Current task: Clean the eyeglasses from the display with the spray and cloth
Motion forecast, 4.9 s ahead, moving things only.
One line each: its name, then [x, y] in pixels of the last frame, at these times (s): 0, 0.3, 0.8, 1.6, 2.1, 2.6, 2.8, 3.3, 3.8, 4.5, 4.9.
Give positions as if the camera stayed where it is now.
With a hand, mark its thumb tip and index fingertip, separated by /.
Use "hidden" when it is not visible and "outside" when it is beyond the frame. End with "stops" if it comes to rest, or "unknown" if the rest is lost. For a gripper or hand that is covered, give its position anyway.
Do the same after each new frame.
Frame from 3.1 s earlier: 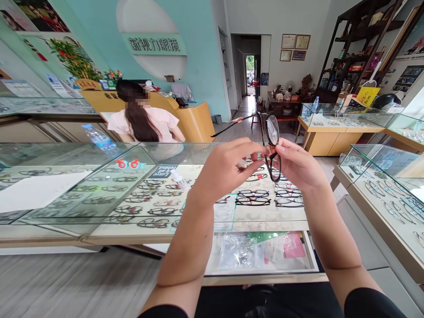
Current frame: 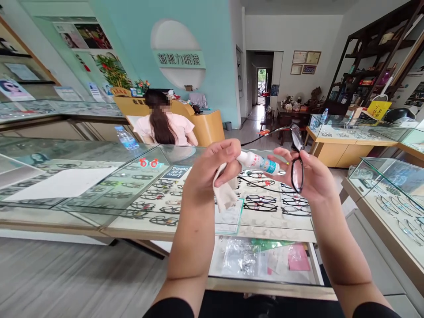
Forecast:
black-framed eyeglasses: [297, 155] [293, 158] [302, 152] [308, 152] [300, 151] [272, 163] [270, 164] [281, 157] [285, 155] [288, 155] [289, 155]
small white spray bottle: [259, 163] [269, 165] [271, 162] [262, 151] [226, 133] [242, 151] [255, 162] [252, 156] [249, 151] [201, 153] [205, 161]
beige cleaning cloth: [225, 192] [236, 193] [232, 190] [249, 179] [238, 174] [241, 180] [241, 180] [239, 181] [237, 181] [208, 175] [207, 183]
left hand: [240, 143]/[226, 163] [255, 150]/[238, 166] [251, 149]/[239, 164] [269, 153]/[264, 151] [237, 139]/[229, 139] [229, 124]/[241, 164] [258, 139]/[248, 168] [267, 148]/[248, 174] [258, 151]/[245, 162] [206, 153]/[205, 154] [211, 161]/[207, 163]
right hand: [301, 149]/[296, 158] [295, 150]/[291, 159] [304, 144]/[300, 155] [314, 145]/[308, 155] [300, 148]/[301, 155] [271, 162]/[277, 167] [268, 164]/[275, 169] [281, 154]/[286, 161] [285, 152]/[291, 160] [288, 153]/[294, 160] [290, 153]/[295, 160]

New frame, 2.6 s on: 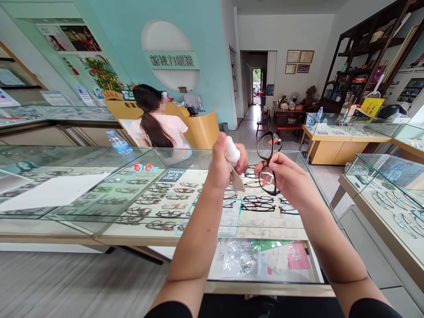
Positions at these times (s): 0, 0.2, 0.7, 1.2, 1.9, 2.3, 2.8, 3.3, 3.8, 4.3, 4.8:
black-framed eyeglasses: [267, 163] [265, 164] [276, 156] [279, 155] [282, 154] [283, 154] [283, 154] [284, 154] [284, 154] [269, 161] [269, 162]
small white spray bottle: [232, 153] [247, 163] [244, 157] [240, 152] [197, 155] [202, 163] [203, 167] [202, 169] [208, 171] stops
beige cleaning cloth: [237, 181] [236, 181] [234, 182] [232, 183] [204, 177] [204, 185] [204, 186] [204, 187] [196, 174] [239, 171] [247, 175]
left hand: [222, 125]/[236, 165] [252, 139]/[243, 169] [261, 148]/[244, 175] [253, 152]/[241, 163] [202, 155]/[201, 155] [208, 163]/[203, 164] [208, 168]/[203, 168] [208, 168]/[200, 167] [197, 145]/[184, 146] [233, 126]/[233, 136] [246, 152]/[243, 139]
right hand: [266, 162]/[272, 167] [263, 164]/[270, 169] [275, 154]/[281, 160] [280, 151]/[286, 159] [283, 152]/[289, 159] [284, 152]/[290, 159] [284, 152]/[289, 159] [285, 153]/[289, 159] [284, 153]/[290, 159] [270, 159]/[273, 164] [270, 160]/[272, 162]

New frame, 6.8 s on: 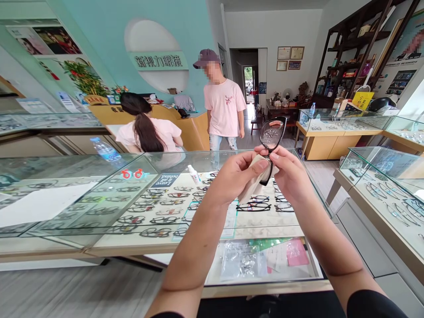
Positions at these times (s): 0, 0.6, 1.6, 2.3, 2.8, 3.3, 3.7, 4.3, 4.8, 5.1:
black-framed eyeglasses: [269, 151] [269, 151] [276, 148] [273, 150] [276, 149] stops
beige cleaning cloth: [254, 178] [257, 176] [265, 169] [261, 173] [265, 170] [265, 177] [266, 175] [268, 175] [270, 170] [267, 174]
left hand: [277, 160]/[263, 168] [278, 162]/[258, 177] [285, 171]/[271, 174] [279, 160]/[269, 154] [281, 172]/[275, 164] [277, 159]/[271, 162] [279, 163]/[274, 164] [279, 162]/[274, 162] [281, 170]/[274, 170] [280, 163]/[275, 157]
right hand: [265, 152]/[267, 158] [266, 152]/[261, 159] [273, 147]/[269, 152] [268, 150]/[263, 159] [276, 146]/[267, 150] [270, 148]/[261, 151] [273, 145]/[263, 149] [272, 146]/[262, 149] [275, 146]/[267, 150] [272, 147]/[263, 150]

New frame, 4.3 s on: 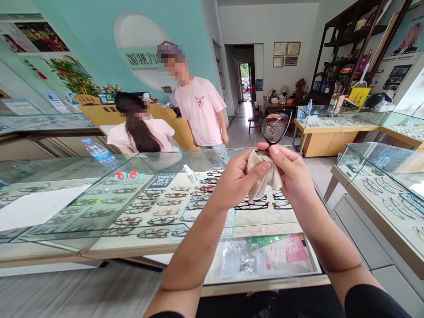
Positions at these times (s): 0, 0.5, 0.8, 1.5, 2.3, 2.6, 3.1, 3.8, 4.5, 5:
black-framed eyeglasses: [272, 145] [272, 146] [271, 146] [265, 158] [273, 153] [280, 149] [282, 151] [270, 167] [266, 158] [259, 162]
beige cleaning cloth: [264, 173] [265, 168] [263, 172] [241, 164] [257, 168] [256, 168] [252, 165] [263, 190] [247, 152] [253, 149]
left hand: [274, 160]/[270, 160] [276, 168]/[269, 168] [275, 161]/[271, 155] [233, 135]/[247, 144] [243, 137]/[260, 154] [252, 155]/[261, 153] [237, 147]/[235, 152] [263, 168]/[258, 170] [241, 136]/[233, 147] [247, 141]/[245, 153]
right hand: [267, 144]/[257, 147] [270, 143]/[262, 148] [266, 145]/[258, 148] [264, 154]/[258, 163] [269, 151]/[262, 160] [278, 147]/[271, 156] [281, 147]/[275, 158] [267, 166]/[268, 178] [262, 156]/[256, 163] [251, 159]/[249, 169]

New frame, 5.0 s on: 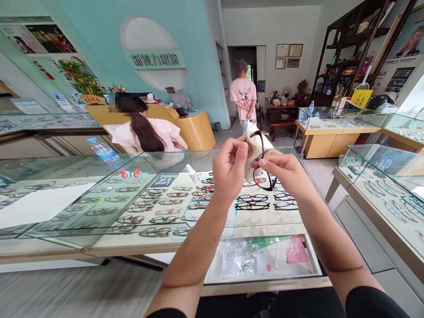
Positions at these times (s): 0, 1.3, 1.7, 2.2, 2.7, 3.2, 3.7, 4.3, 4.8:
black-framed eyeglasses: [261, 163] [266, 169] [265, 170] [263, 171] [265, 167] [260, 172] [270, 163] [282, 150] [268, 149]
beige cleaning cloth: [255, 150] [250, 172] [251, 171] [250, 169] [252, 172] [247, 177] [246, 172] [257, 180] [252, 185]
left hand: [250, 142]/[247, 153] [258, 161]/[253, 159] [271, 169]/[259, 161] [252, 141]/[250, 165] [267, 162]/[258, 159] [259, 149]/[251, 167] [235, 135]/[248, 154] [261, 152]/[251, 174] [272, 155]/[256, 176]
right hand: [254, 159]/[251, 169] [260, 166]/[261, 181] [259, 167]/[256, 181] [258, 167]/[257, 181] [261, 164]/[260, 177] [254, 170]/[252, 187] [268, 158]/[264, 175] [282, 144]/[276, 160] [267, 147]/[255, 158]

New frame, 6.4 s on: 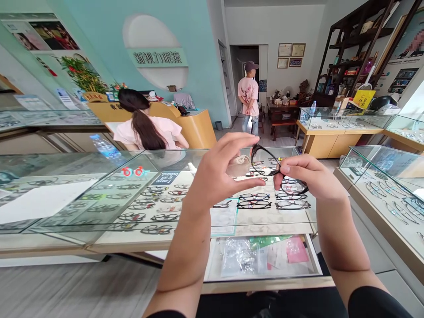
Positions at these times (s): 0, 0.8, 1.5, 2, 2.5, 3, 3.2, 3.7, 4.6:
black-framed eyeglasses: [279, 169] [267, 152] [265, 142] [267, 137] [269, 136] [271, 136] [272, 136] [272, 137] [263, 138]
beige cleaning cloth: [238, 165] [215, 162] [217, 157] [218, 156] [218, 155] [223, 154] [223, 154] [223, 154] [219, 158]
left hand: [270, 184]/[260, 141] [260, 170]/[238, 136] [258, 159]/[232, 132] unknown
right hand: [274, 167]/[278, 188] [292, 168]/[290, 141] [283, 156]/[294, 127] [286, 152]/[296, 120] [289, 150]/[302, 131] [289, 152]/[305, 133] [289, 152]/[305, 132] [289, 151]/[304, 132] [285, 150]/[287, 138]

